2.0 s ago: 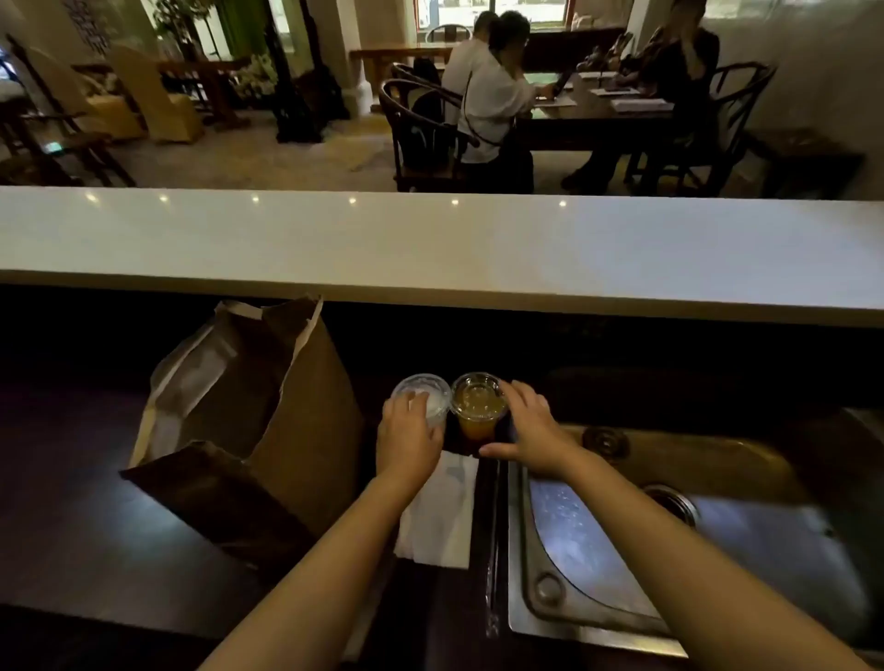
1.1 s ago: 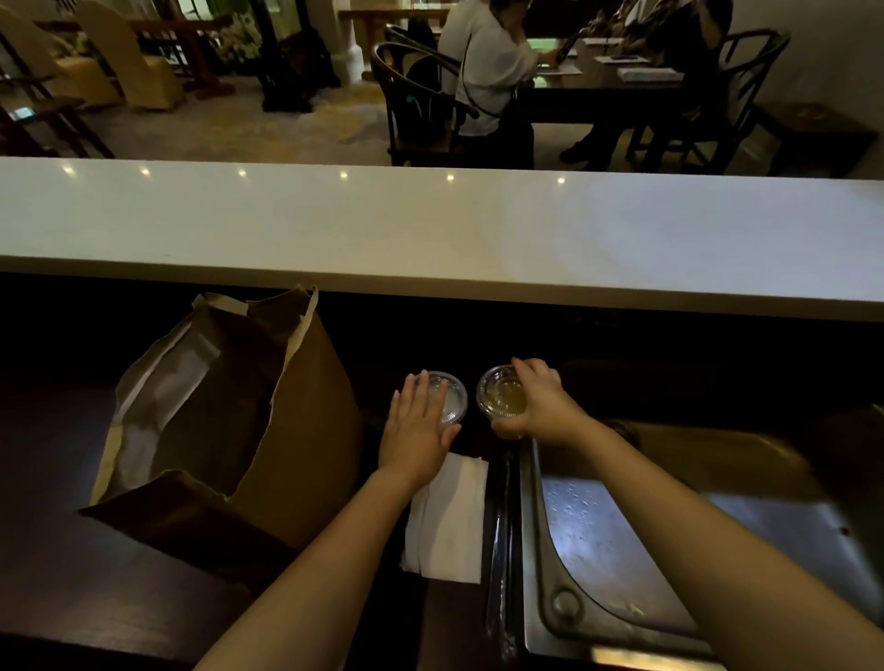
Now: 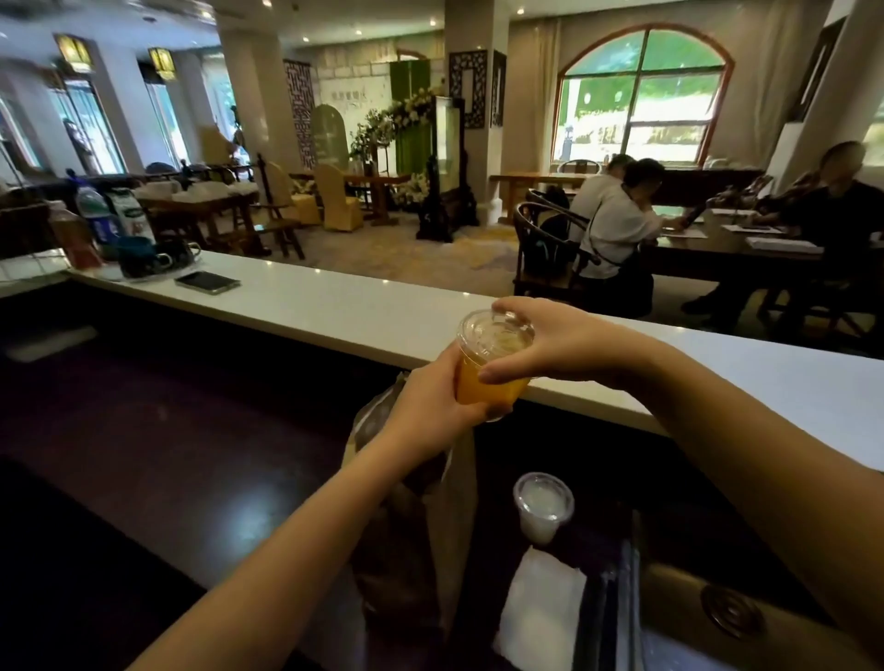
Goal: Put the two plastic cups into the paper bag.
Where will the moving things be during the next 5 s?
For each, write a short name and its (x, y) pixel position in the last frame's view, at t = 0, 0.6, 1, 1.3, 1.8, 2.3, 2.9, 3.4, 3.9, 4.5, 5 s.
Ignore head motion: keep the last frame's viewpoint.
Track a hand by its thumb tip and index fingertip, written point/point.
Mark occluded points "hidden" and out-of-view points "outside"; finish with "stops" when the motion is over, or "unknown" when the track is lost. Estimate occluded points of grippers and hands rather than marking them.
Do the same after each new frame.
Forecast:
lidded plastic cup of orange drink: (493, 360) (406, 379) (417, 423) (423, 471) (423, 522) (419, 536) (426, 530) stops
brown paper bag: (414, 515) (414, 515) (416, 499) (441, 523) (447, 528) (437, 525) (441, 521) (442, 525) (433, 530) stops
left hand: (511, 402)/(487, 332) (388, 405)/(401, 377) (378, 426)/(395, 394) (400, 457)/(411, 410) (377, 480)/(424, 428) (375, 469)/(402, 423) (385, 467)/(409, 424) (384, 467)/(401, 415) (420, 474)/(407, 403) (575, 517)/(530, 481) (536, 507)/(524, 487)
right hand: (473, 372)/(483, 304) (380, 393)/(418, 338) (397, 453)/(426, 385) (414, 500)/(421, 422) (419, 543)/(423, 470) (411, 567)/(425, 496) (409, 559)/(432, 487) (437, 544)/(432, 472) (508, 498)/(498, 428) (587, 545)/(602, 488) (534, 523)/(555, 464)

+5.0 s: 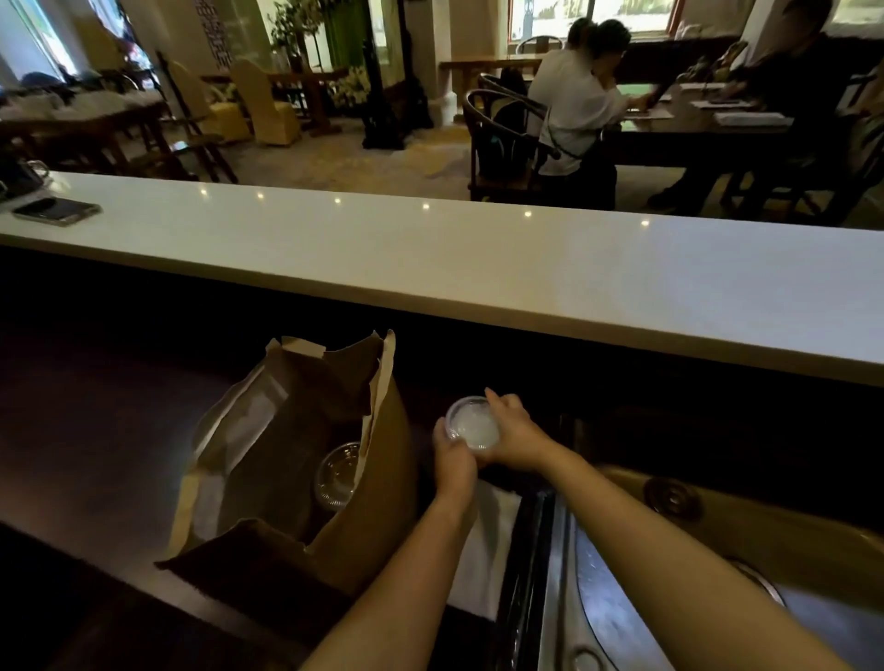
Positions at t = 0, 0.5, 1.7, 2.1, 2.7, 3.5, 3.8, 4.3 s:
lidded plastic cup of white drink: (474, 426) (494, 358) (295, 518) (299, 506) (315, 569) (314, 552) (319, 566) (324, 554)
brown paper bag: (297, 481) (297, 481) (328, 513) (293, 515) (303, 515) (293, 524) (285, 525) (305, 513)
left hand: (463, 437)/(452, 416) (438, 358)/(401, 257) (277, 462)/(285, 387) (222, 492)/(209, 395) (240, 560)/(210, 426) (216, 586)/(208, 441) (201, 595)/(199, 443) (229, 585)/(212, 433)
right hand: (461, 453)/(487, 385) (474, 408)/(474, 297) (270, 551)/(299, 453) (299, 537)/(286, 483) (312, 596)/(304, 500) (306, 597)/(309, 486) (308, 608)/(315, 497) (305, 590)/(330, 482)

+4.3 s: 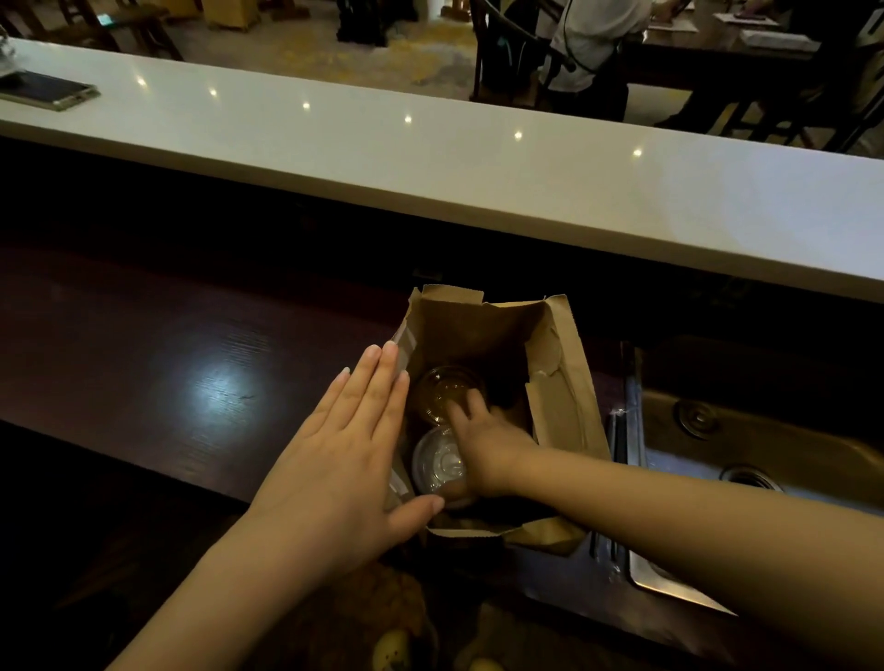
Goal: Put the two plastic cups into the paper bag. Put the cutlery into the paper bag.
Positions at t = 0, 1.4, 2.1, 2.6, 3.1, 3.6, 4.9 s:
lidded plastic cup of white drink: (442, 465) (455, 433) (455, 433) (455, 433) hidden hidden hidden
wrapped black cutlery bundle: (612, 450) (612, 450) (628, 481) (630, 470) (746, 333) (715, 179) (468, 427)
brown paper bag: (490, 426) (498, 423) (498, 423) (498, 423) (498, 423) (508, 439) (510, 437)
left hand: (453, 490)/(406, 349) (469, 415)/(467, 302) (622, 490)/(608, 475) (614, 468)/(601, 457) (729, 372)/(757, 379) (511, 242)/(511, 201) (413, 412)/(464, 333)
right hand: (440, 495)/(440, 401) (606, 388)/(568, 363) (639, 448)/(604, 434) (616, 442)/(607, 430) (745, 278)/(710, 290) (759, 66)/(748, 84) (446, 489)/(430, 432)

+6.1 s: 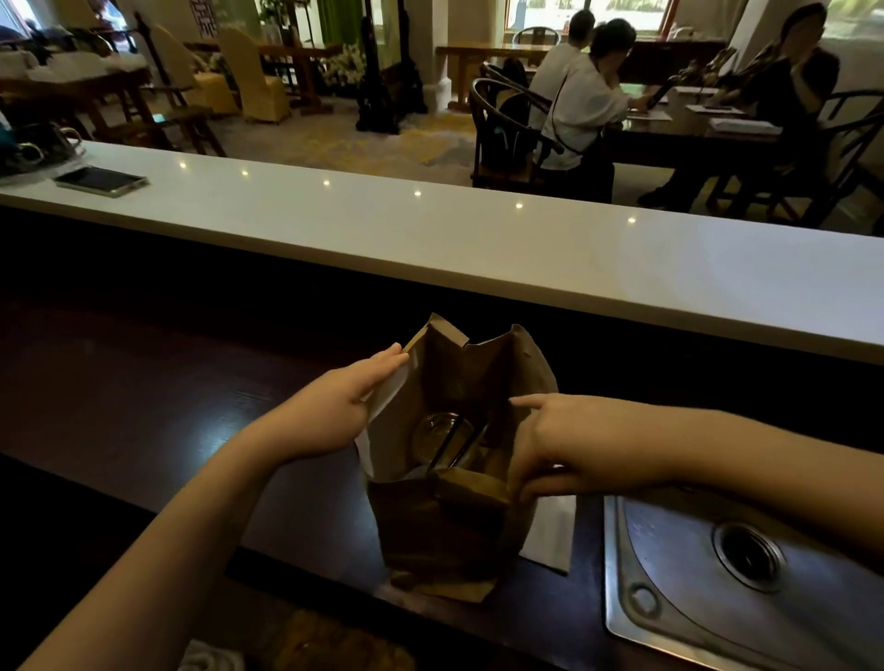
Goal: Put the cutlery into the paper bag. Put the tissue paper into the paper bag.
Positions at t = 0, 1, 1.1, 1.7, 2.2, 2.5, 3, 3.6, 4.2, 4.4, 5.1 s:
white tissue paper: (551, 530) (551, 530) (551, 530) (541, 506) (562, 403) (484, 336) (464, 493) (437, 469) (420, 490) (422, 489) (462, 487)
brown paper bag: (456, 463) (450, 468) (440, 468) (451, 470) (452, 483) (440, 477) (461, 483) (480, 491) (481, 492) (482, 492) (459, 480)
left hand: (372, 398)/(412, 343) (432, 496)/(447, 501) (421, 500)/(434, 509) (421, 495)/(429, 500) (434, 479)/(437, 473) (398, 415)/(391, 356) (382, 407)/(423, 358) (403, 428)/(442, 373) (396, 468)/(442, 384) (387, 499)/(440, 387) (395, 456)/(387, 360)
right hand: (512, 493)/(495, 492) (495, 468)/(481, 468) (517, 439)/(495, 423) (558, 506)/(533, 488) (589, 404)/(576, 390) (514, 321)/(496, 301) (473, 478)/(453, 466) (451, 524)/(420, 483) (440, 548)/(413, 473) (431, 545)/(414, 470) (436, 473)/(425, 404)

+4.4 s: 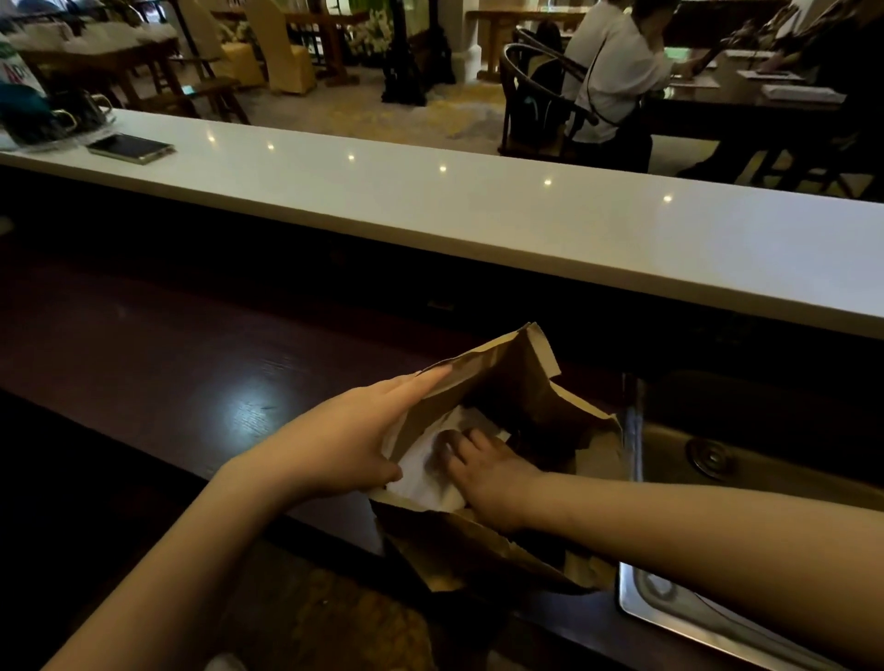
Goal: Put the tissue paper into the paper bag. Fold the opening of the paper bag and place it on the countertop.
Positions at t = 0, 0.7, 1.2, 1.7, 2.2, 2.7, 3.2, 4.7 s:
white tissue paper: (437, 459) (477, 457) (477, 457) hidden hidden hidden hidden hidden
brown paper bag: (497, 463) (474, 450) (474, 451) (472, 446) (485, 444) (479, 438) (487, 444) (497, 416)
left hand: (402, 465)/(457, 356) (409, 421)/(404, 325) (526, 565)/(453, 487) (430, 467)/(429, 463) (411, 455)/(403, 422) (399, 402)/(405, 388) (394, 353)/(407, 367) (431, 295)/(428, 295)
right hand: (444, 514)/(430, 441) (451, 442)/(442, 373) (563, 416)/(537, 370) (558, 371)/(552, 372) (569, 429)/(557, 402) (562, 394)/(547, 385) (570, 359)/(562, 356) (579, 324)/(578, 336)

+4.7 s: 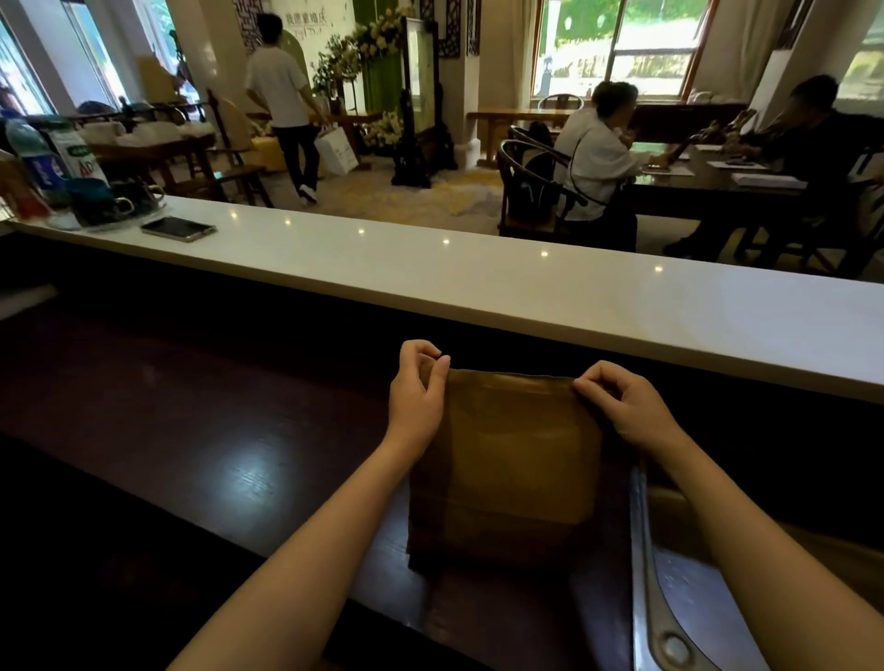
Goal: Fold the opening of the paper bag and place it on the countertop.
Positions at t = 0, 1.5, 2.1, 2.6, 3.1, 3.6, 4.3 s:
left hand: (444, 356)/(441, 356) (488, 371)/(474, 374) (482, 369)/(461, 387) (484, 396)/(486, 383) (481, 407)/(485, 395) (478, 392)/(481, 385) (505, 402)/(505, 401)
right hand: (575, 383)/(575, 393) (555, 386)/(558, 390) (559, 382)/(557, 394) (560, 388)/(554, 391) (568, 412)/(557, 397) (567, 403)/(563, 402) (527, 404)/(524, 402)

